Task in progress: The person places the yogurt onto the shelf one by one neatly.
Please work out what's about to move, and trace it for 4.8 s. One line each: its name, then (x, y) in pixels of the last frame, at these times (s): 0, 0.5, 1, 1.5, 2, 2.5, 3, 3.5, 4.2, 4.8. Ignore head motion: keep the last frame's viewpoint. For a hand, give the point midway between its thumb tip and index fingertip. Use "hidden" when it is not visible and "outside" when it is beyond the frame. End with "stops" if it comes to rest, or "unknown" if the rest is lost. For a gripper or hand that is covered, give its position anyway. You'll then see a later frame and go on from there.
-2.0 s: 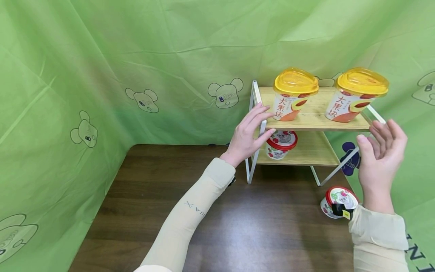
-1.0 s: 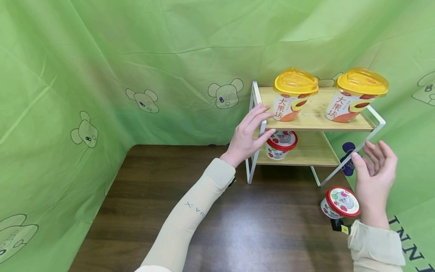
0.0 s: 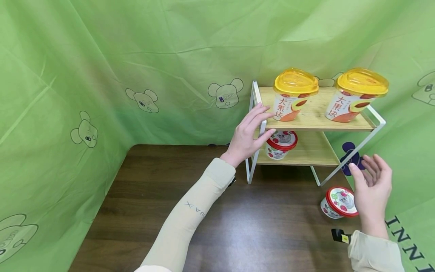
right hand: (371, 161) (370, 166) (367, 174) (361, 180) (359, 183) (357, 187) (357, 190) (356, 194) (355, 201) (352, 202)

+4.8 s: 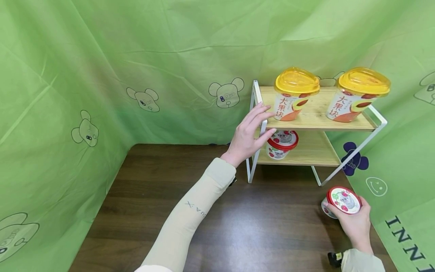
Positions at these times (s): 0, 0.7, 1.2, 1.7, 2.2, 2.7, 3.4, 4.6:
white yogurt cup with red lid: (341, 202) (341, 201) (342, 201) (341, 201) (342, 199) (342, 198) (341, 195) (341, 190)
right hand: (353, 202) (353, 202) (354, 201) (354, 201) (355, 200) (354, 198) (353, 196) (353, 190)

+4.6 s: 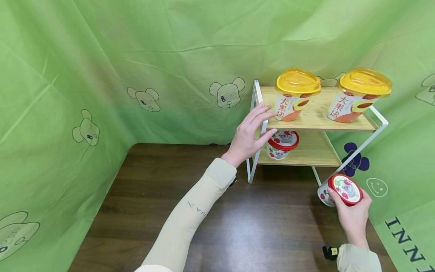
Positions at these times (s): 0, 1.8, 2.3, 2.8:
white yogurt cup with red lid: (341, 190) (337, 182) (337, 180) (337, 178)
right hand: (353, 191) (349, 182) (349, 180) (349, 178)

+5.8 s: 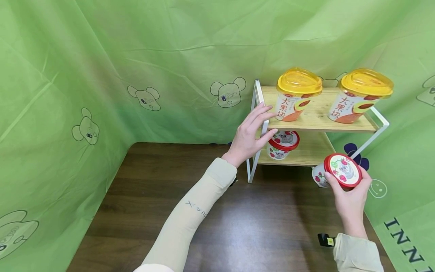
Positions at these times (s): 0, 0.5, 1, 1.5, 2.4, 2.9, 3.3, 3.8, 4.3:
white yogurt cup with red lid: (338, 172) (338, 170) (338, 169) (338, 169) (338, 165) (336, 163) (336, 162) (334, 160) (333, 159)

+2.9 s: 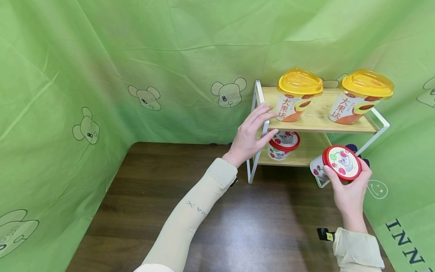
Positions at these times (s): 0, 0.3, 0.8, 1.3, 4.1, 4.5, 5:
white yogurt cup with red lid: (336, 164) (337, 162) (334, 161) (333, 160) (325, 148) (323, 147) (319, 146)
right hand: (350, 163) (349, 162) (347, 160) (346, 159) (336, 144) (334, 141) (333, 139)

